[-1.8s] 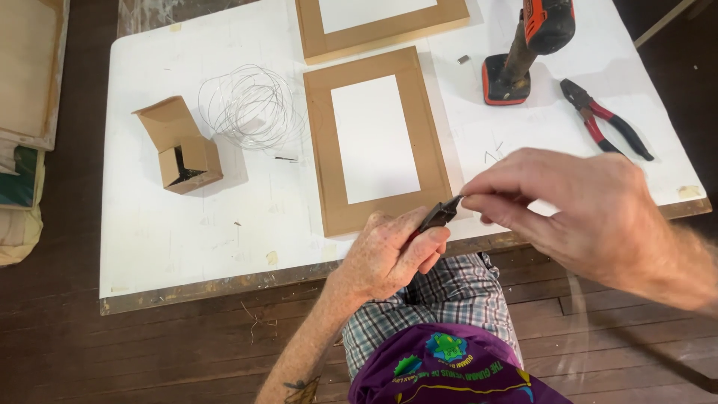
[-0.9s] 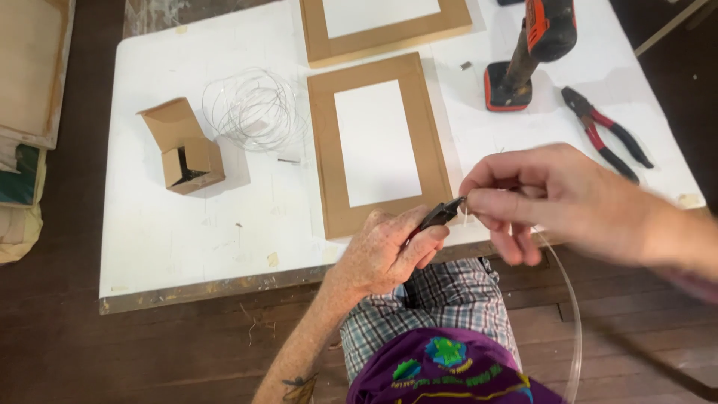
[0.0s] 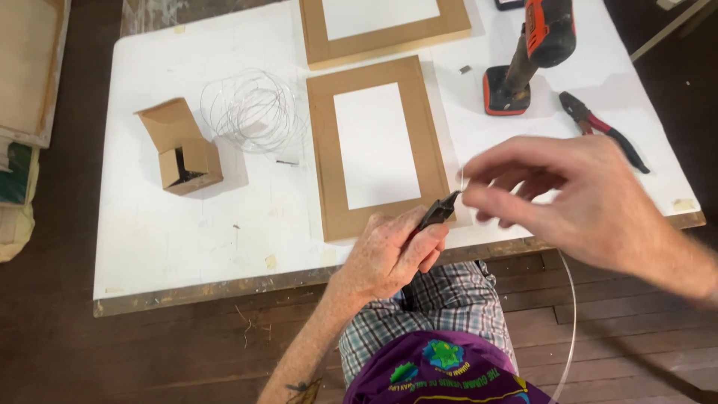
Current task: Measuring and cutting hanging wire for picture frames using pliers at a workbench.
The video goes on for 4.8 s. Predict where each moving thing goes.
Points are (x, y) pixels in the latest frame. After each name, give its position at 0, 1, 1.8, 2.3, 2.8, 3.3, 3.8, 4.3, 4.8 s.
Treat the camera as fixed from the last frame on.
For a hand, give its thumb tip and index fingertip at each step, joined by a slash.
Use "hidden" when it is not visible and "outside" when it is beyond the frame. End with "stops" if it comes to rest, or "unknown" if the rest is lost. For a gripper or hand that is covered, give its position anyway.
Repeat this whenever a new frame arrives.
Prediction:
small red-handled round-nose pliers: (433, 218) (434, 218) (466, 234) (483, 220) (469, 215) (464, 213) (460, 223) (453, 217) (465, 217)
cut length of hanging wire: (564, 264) (622, 305) (518, 152) (460, 124) (470, 94) (451, 75) (440, 118) (432, 138) (464, 98)
left hand: (440, 228)/(436, 248) (438, 230)/(452, 254) (433, 222)/(438, 219) (437, 206)/(439, 204) (450, 205)/(449, 200) (442, 205)/(438, 182) (440, 210)/(442, 181) (436, 201)/(434, 182) (445, 195)/(445, 182)
right hand: (469, 209)/(467, 186) (466, 218)/(430, 201) (456, 257)/(460, 276) (471, 230)/(453, 232) (458, 225)/(465, 216) (459, 225)/(470, 223) (454, 238)/(463, 237) (446, 240)/(450, 202) (448, 219)/(461, 238)

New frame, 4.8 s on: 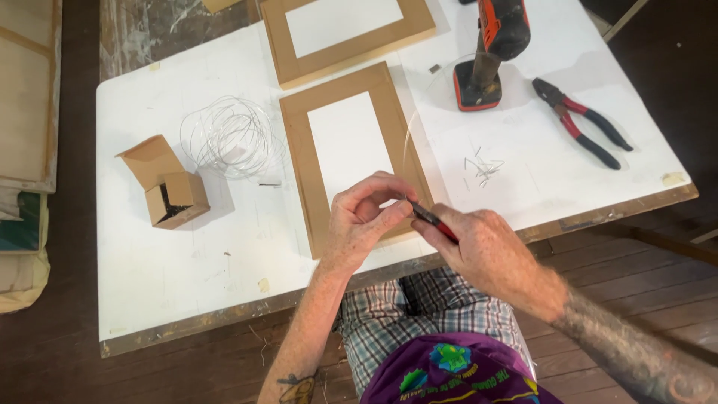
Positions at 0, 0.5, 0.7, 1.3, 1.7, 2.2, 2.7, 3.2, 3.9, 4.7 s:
small red-handled round-nose pliers: (436, 223) (472, 200) (452, 205) (432, 212) (428, 211) (458, 184) (468, 201) (506, 169) (525, 146) (524, 163)
cut length of hanging wire: (417, 107) (449, 88) (441, 116) (533, 188) (427, 203) (414, 173) (420, 278) (420, 150) (460, 168) (580, 218)
left hand: (411, 205)/(410, 192) (423, 197)/(421, 187) (423, 203)/(420, 190) (431, 215)/(422, 207) (421, 206)/(422, 208) (441, 210)/(440, 213) (427, 215)/(425, 217) (431, 216)/(430, 214) (409, 213)/(404, 211) (437, 196)/(432, 203)
right hand: (419, 228)/(436, 244) (435, 220)/(445, 201) (428, 208)/(434, 202) (436, 200)/(443, 199) (439, 201)/(443, 200) (438, 197)/(441, 206) (425, 206)/(442, 209) (476, 189)/(484, 193) (509, 154)/(522, 172) (560, 121)/(581, 113)

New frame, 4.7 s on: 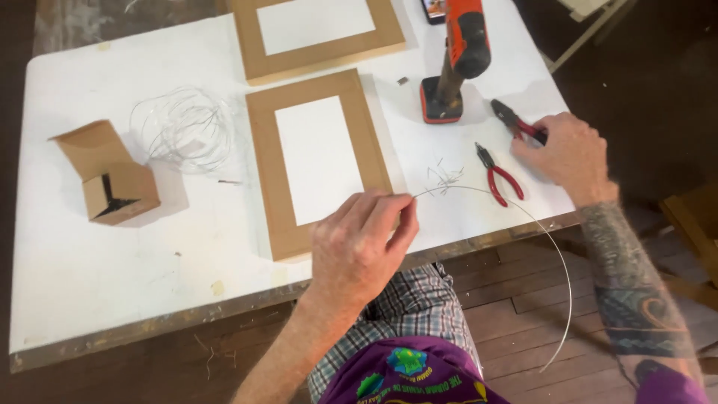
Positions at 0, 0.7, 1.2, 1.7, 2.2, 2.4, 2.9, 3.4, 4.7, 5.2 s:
large red-and-black cutting pliers: (530, 131) (449, 220) (445, 211) (437, 209) (437, 211) (439, 217) (431, 218) (430, 223) hidden (492, 145)
cut length of hanging wire: (536, 222) (582, 260) (585, 274) (568, 275) (567, 280) (574, 280) (550, 285) (575, 270) (456, 232) (366, 144)
left hand: (408, 197)/(404, 204) (439, 223)/(431, 227) (432, 232)/(430, 247) (417, 241)/(422, 251) (418, 252)/(427, 256) (414, 256)/(428, 258) (413, 249)/(424, 247) (412, 245)/(423, 248) (331, 212)/(338, 218) (273, 235)/(267, 234)
right hand: (516, 138)/(532, 133) (431, 223)/(428, 207) (437, 188)/(425, 180) (417, 177)/(417, 174) (411, 171)/(413, 177) (409, 177)/(411, 186) (409, 179)/(402, 192) (399, 186)/(406, 202) (469, 124)/(451, 140) (323, 242)/(308, 238)

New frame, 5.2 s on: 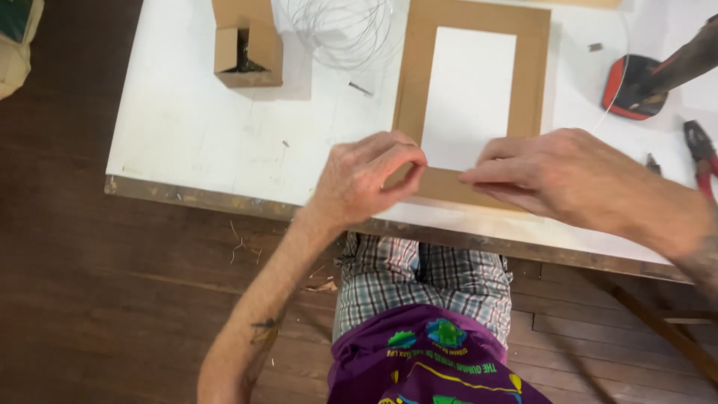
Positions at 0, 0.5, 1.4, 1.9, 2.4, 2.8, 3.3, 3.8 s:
cut length of hanging wire: (611, 101) (437, 152) (503, 111) (508, 111) (498, 171) (514, 181) (509, 179) (504, 178)
left hand: (419, 164)/(420, 159) (382, 166)/(385, 152) (384, 168)/(386, 157) (390, 175)/(389, 158) stops
right hand: (483, 193)/(457, 181) (441, 169)/(430, 166) (441, 167)/(421, 164) (437, 167)/(427, 166) (511, 174)/(504, 164) (543, 180)/(544, 182) stops

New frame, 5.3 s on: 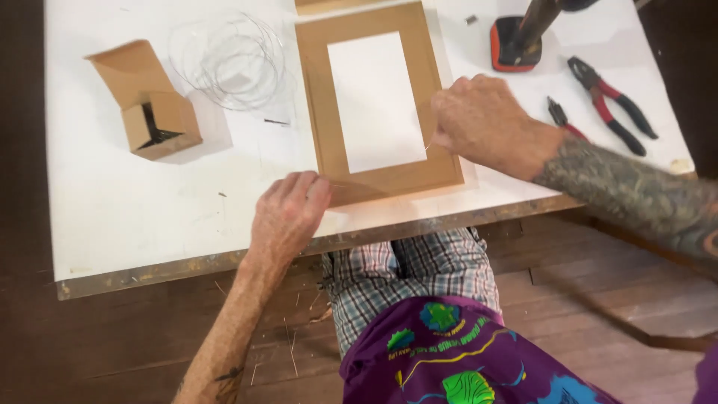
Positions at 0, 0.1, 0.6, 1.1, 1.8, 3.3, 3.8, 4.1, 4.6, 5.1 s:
small red-handled round-nose pliers: (563, 122) (563, 122) (563, 122) (582, 125) (551, 147) (497, 180) (496, 188) (496, 177) (470, 173) (475, 174)
cut length of hanging wire: (427, 147) (406, 142) (535, 27) (470, 54) (512, 85) (547, 113) (546, 120) (534, 100) (500, 106) (539, 121)
left hand: (330, 192)/(327, 185) (343, 198)/(346, 192) (435, 147)/(429, 114) (444, 146)/(434, 121) (478, 156)/(477, 123) (494, 187)/(499, 148) (490, 189)/(496, 147) (485, 173)/(469, 139) (491, 174)/(500, 175) (497, 186)/(494, 208)
right hand: (447, 122)/(458, 124) (446, 81)/(456, 90) (441, 151)/(445, 131) (565, 131)/(587, 116) (552, 163)/(539, 152) (486, 192)/(477, 176) (481, 194)/(487, 189) (488, 180)/(472, 191) (523, 161)/(492, 123) (502, 136)/(486, 124)

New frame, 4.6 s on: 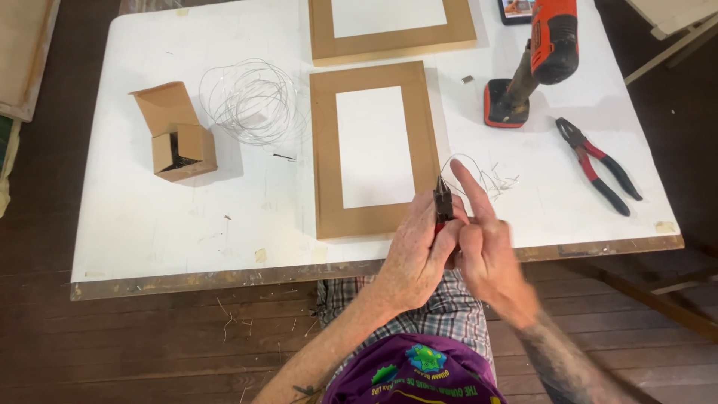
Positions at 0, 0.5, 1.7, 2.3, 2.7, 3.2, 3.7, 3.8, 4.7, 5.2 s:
small red-handled round-nose pliers: (444, 217) (444, 219) (442, 218) (430, 200) (427, 201) (461, 230) (455, 225) (455, 224) (443, 216) (456, 216)
cut length of hanging wire: (471, 160) (496, 178) (552, 239) (522, 209) (529, 202) (606, 254) (611, 288) (599, 289) (581, 271) (564, 280)
left hand: (457, 221)/(467, 222) (459, 232)/(458, 252) (454, 226)/(452, 247) (435, 211)/(432, 227) (429, 213)/(430, 231) (470, 243)/(462, 266) (465, 236)/(458, 255) (464, 235)/(456, 256) (447, 229)/(430, 228) (456, 229)/(448, 247)
right hand: (491, 210)/(470, 173) (463, 188)/(451, 177) (462, 180)/(455, 189) (480, 176)/(468, 156) (481, 187)/(484, 184) (486, 148)/(453, 161) (491, 202)/(485, 186) (493, 194)/(487, 179) (485, 205)/(479, 224) (494, 208)/(489, 185)

